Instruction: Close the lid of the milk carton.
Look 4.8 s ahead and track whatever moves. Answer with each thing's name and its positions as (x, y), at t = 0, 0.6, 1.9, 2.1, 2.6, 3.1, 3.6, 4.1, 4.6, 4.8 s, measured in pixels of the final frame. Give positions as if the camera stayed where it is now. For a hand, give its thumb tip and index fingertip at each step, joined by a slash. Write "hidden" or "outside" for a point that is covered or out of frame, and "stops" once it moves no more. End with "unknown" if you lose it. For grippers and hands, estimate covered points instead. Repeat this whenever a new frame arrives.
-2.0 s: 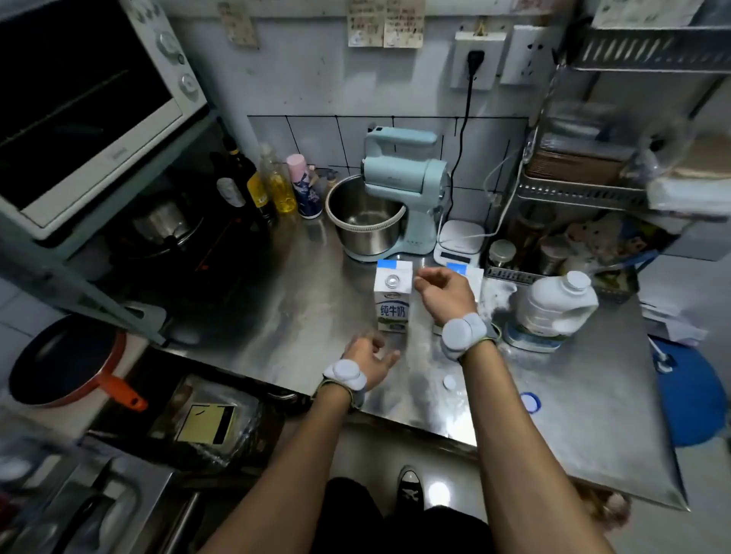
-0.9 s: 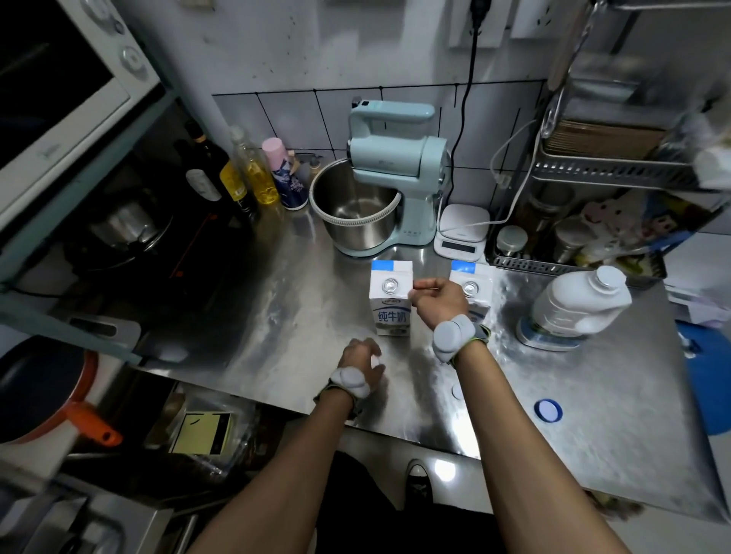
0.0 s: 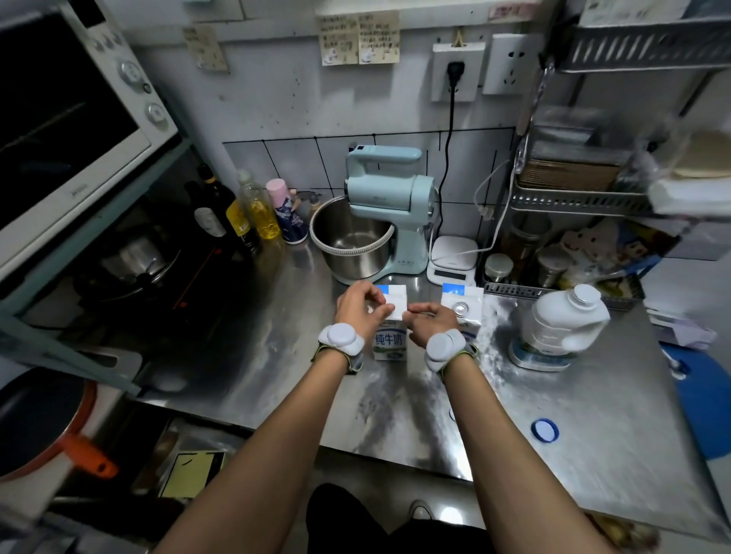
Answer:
white carton screw cap: (456, 415) (456, 415) (456, 415) (456, 415) (456, 415) (456, 415) (453, 381) (451, 345) (453, 306) (455, 309)
left hand: (391, 308)/(380, 303) (379, 309)/(381, 308) (389, 314)/(385, 300) (386, 314)/(388, 300) (439, 362)/(437, 348) (460, 434)/(462, 411) (459, 409)/(456, 408) (453, 344)/(451, 340) (465, 315)/(464, 300) (464, 316)/(457, 301)
right hand: (402, 317)/(406, 310) (400, 315)/(404, 312) (403, 315)/(407, 309) (404, 316)/(407, 311) (473, 318)/(471, 314) (482, 325)/(485, 325) (475, 323)/(477, 324) (473, 324)/(479, 315) stops

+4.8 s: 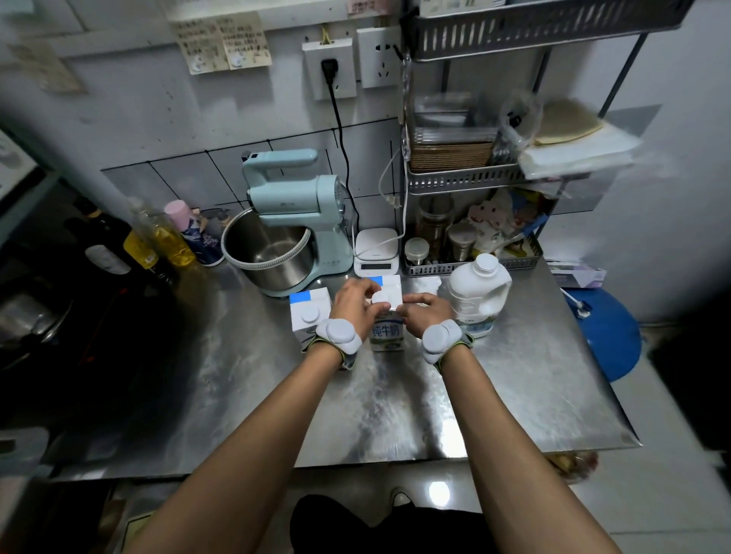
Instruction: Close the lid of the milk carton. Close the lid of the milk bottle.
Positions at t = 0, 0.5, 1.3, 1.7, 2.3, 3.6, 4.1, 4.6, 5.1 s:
white carton screw cap: (378, 299) (386, 299) hidden hidden hidden (394, 297) stops
blue bottle cap: hidden hidden hidden hidden hidden (496, 375) (531, 290) (530, 249) (516, 254)
left hand: (386, 305)/(378, 291) (378, 305)/(383, 297) (387, 302)/(376, 287) (376, 302)/(387, 289) (381, 305)/(380, 291) (488, 384)/(483, 372) (522, 296)/(507, 283) (514, 265)/(501, 255) (508, 268)/(492, 250)
right hand: (396, 311)/(398, 301) (397, 310)/(399, 301) (400, 310)/(402, 303) (402, 313)/(405, 304) (402, 312)/(406, 305) (499, 292)/(497, 275) stops

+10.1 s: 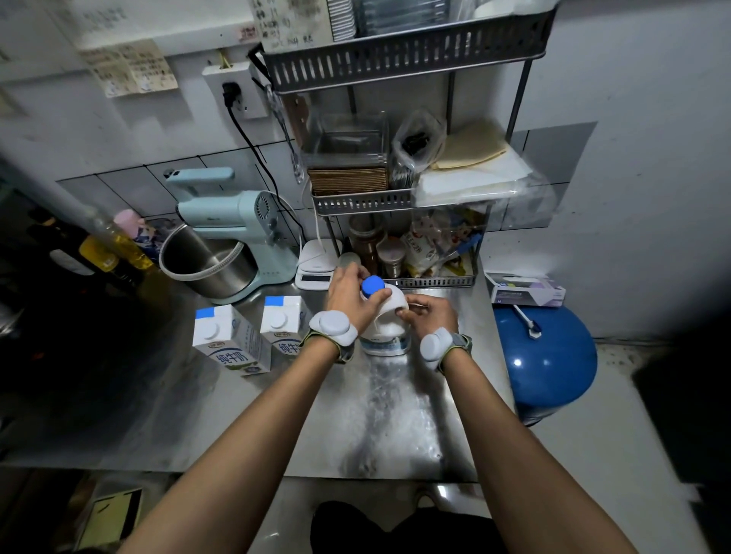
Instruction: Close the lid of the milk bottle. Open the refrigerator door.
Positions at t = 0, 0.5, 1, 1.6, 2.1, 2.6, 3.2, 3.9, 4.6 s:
left hand: (385, 291)/(368, 279) (387, 292)/(372, 275) (381, 292)/(378, 276) (486, 302)/(491, 299) outside outside outside outside outside
right hand: (397, 316)/(402, 302) (398, 315)/(404, 301) (400, 320)/(407, 304) (520, 360)/(524, 352) outside outside unknown

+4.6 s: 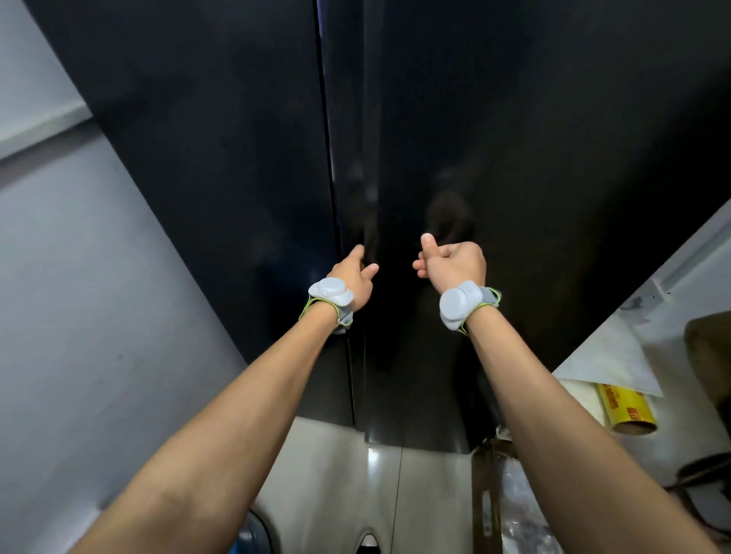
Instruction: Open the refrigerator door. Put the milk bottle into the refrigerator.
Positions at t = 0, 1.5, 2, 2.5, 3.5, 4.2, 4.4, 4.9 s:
black refrigerator door: (503, 206) (525, 320) (613, 365) (638, 388) outside stops
left hand: (373, 267)/(368, 264) outside/(463, 516) outside outside outside unknown
right hand: (426, 235)/(418, 265) outside/(559, 534) outside outside outside outside outside outside

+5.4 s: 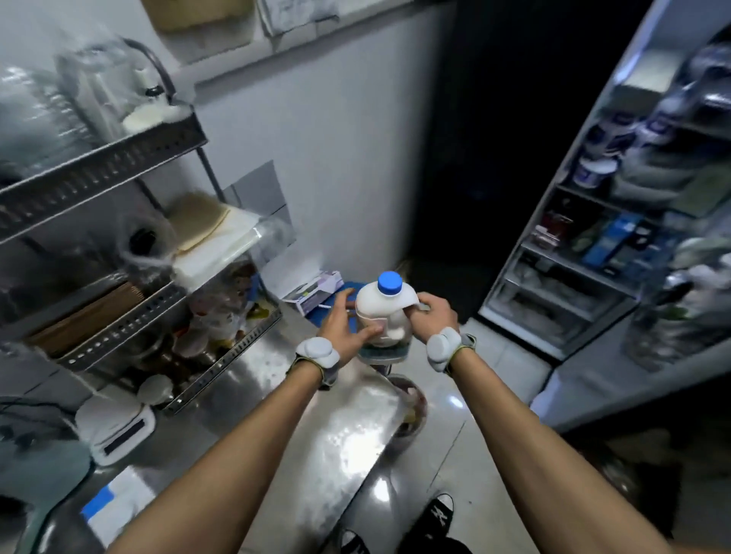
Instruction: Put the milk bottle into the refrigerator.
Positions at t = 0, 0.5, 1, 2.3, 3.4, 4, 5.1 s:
blue bottle cap: (389, 281) (580, 193) (693, 90) outside outside outside outside
white plastic milk bottle with handle: (385, 320) (551, 248) (634, 161) outside outside outside outside
left hand: (387, 329)/(365, 295) (535, 250)/(524, 226) (621, 153)/(618, 127) outside outside outside outside
right hand: (411, 302)/(408, 309) (564, 233)/(560, 242) (659, 140)/(648, 155) outside outside outside outside

